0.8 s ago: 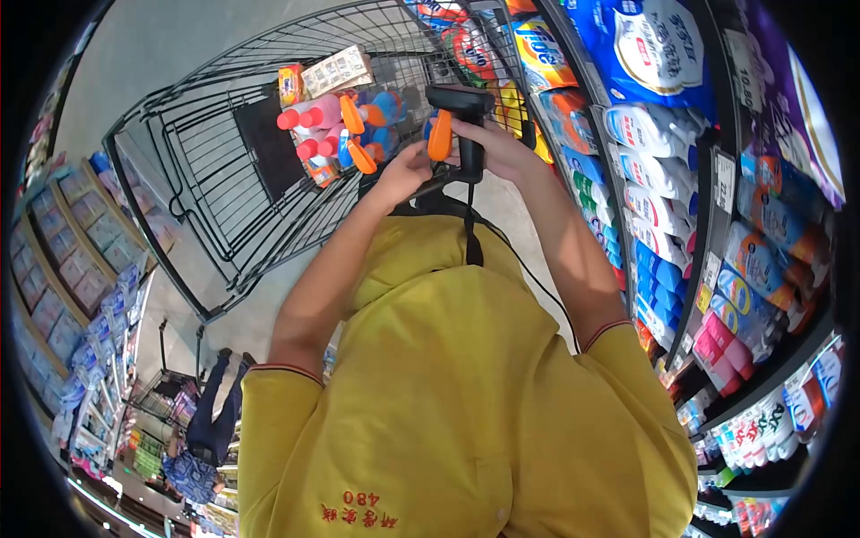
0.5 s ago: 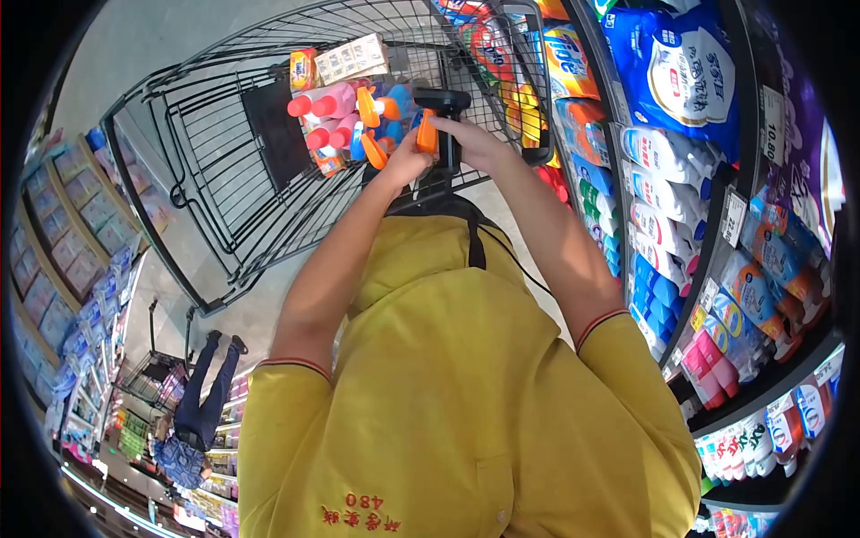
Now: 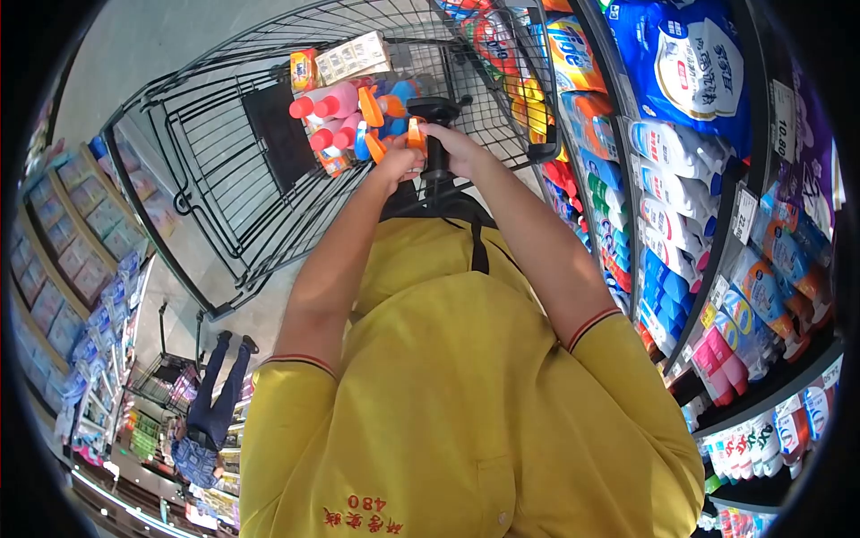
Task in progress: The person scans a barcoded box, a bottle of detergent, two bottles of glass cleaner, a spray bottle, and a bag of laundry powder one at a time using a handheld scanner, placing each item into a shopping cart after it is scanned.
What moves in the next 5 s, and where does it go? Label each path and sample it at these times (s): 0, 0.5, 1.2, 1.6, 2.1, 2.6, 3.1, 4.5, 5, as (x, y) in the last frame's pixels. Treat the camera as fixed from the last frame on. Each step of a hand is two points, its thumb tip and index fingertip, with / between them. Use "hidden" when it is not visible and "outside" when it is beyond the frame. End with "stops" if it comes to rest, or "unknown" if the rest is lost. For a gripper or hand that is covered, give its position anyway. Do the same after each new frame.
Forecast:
black handheld barcode scanner: (434, 116) (542, 144) (556, 137) (552, 136) (525, 148) (514, 112) (515, 70) (789, 283) (654, 306)
purple laundry powder bag: (816, 148) (816, 148) (816, 148) (816, 148) (816, 148) (816, 148) (816, 148) (783, 94) (643, 34)
black wire shopping cart: (316, 141) (316, 141) (325, 133) (325, 120) (312, 120) (285, 110) (255, 91) (318, 61) (318, 61)
left hand: (422, 157)/(417, 137) (402, 168)/(396, 153) (406, 210)/(394, 202) (399, 210)/(389, 199) (363, 207)/(349, 194) (350, 191)/(340, 181) (338, 150)/(333, 145) (770, 88)/(762, 102) (713, 66)/(719, 91)
right hand: (421, 127)/(420, 125) (528, 156)/(526, 151) (546, 157)/(550, 140) (542, 156)/(546, 143) (515, 167)/(517, 157) (504, 134)/(505, 121) (499, 95)/(501, 85) (781, 250)/(796, 233) (664, 289)/(681, 262)

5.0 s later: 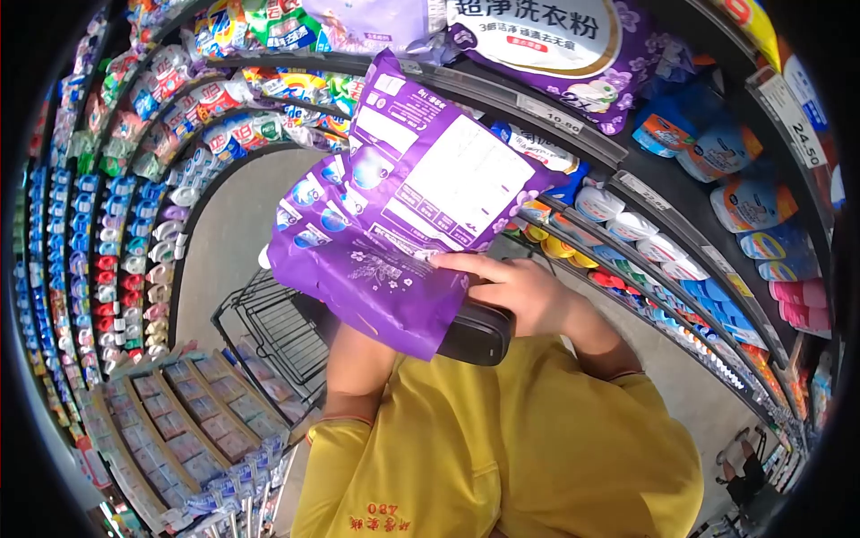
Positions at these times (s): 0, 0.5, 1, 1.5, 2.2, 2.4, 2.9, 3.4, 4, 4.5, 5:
black handheld barcode scanner: (473, 332) (530, 153) (488, 127) (531, 204) (570, 280) (550, 277) (438, 348) (411, 326) (392, 291) (364, 261) (376, 232)
purple laundry powder bag: (410, 202) (335, 239) (333, 263) (339, 302) (346, 313) (344, 308) (368, 287) (366, 266) (360, 250) (337, 223) (362, 214)
left hand: (463, 157)/(487, 160) (416, 167)/(440, 169) (409, 203)/(430, 207) (406, 249)/(427, 254) (413, 276)/(432, 284) (415, 276)/(433, 284) (417, 234)/(436, 243) (415, 207)/(432, 214) (396, 248)/(413, 254) (374, 234)/(385, 236) (394, 240)/(403, 241)
right hand: (481, 319)/(468, 298) (494, 186)/(490, 158) (453, 166)/(461, 153) (515, 241)/(515, 195) (565, 268)/(567, 252) (535, 304)/(527, 258) (459, 348)/(437, 334) (434, 326)/(409, 309) (405, 298)/(397, 282) (373, 273)/(378, 255) (378, 246)/(391, 235)

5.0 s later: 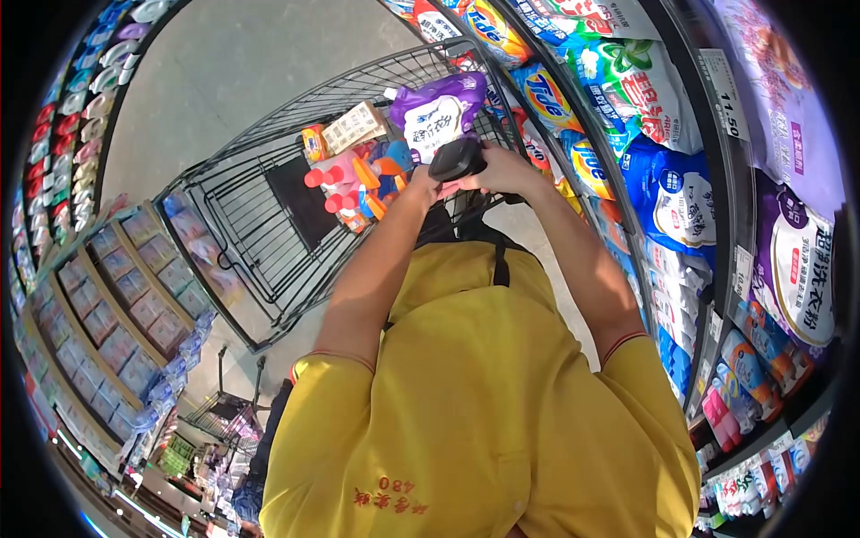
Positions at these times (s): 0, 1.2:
black handheld barcode scanner: (457, 161) (516, 183)
purple laundry powder bag: (437, 118) (465, 146)
left hand: (449, 157)/(458, 161) (406, 242)/(396, 236)
right hand: (460, 190)/(471, 170) (508, 206)/(513, 181)

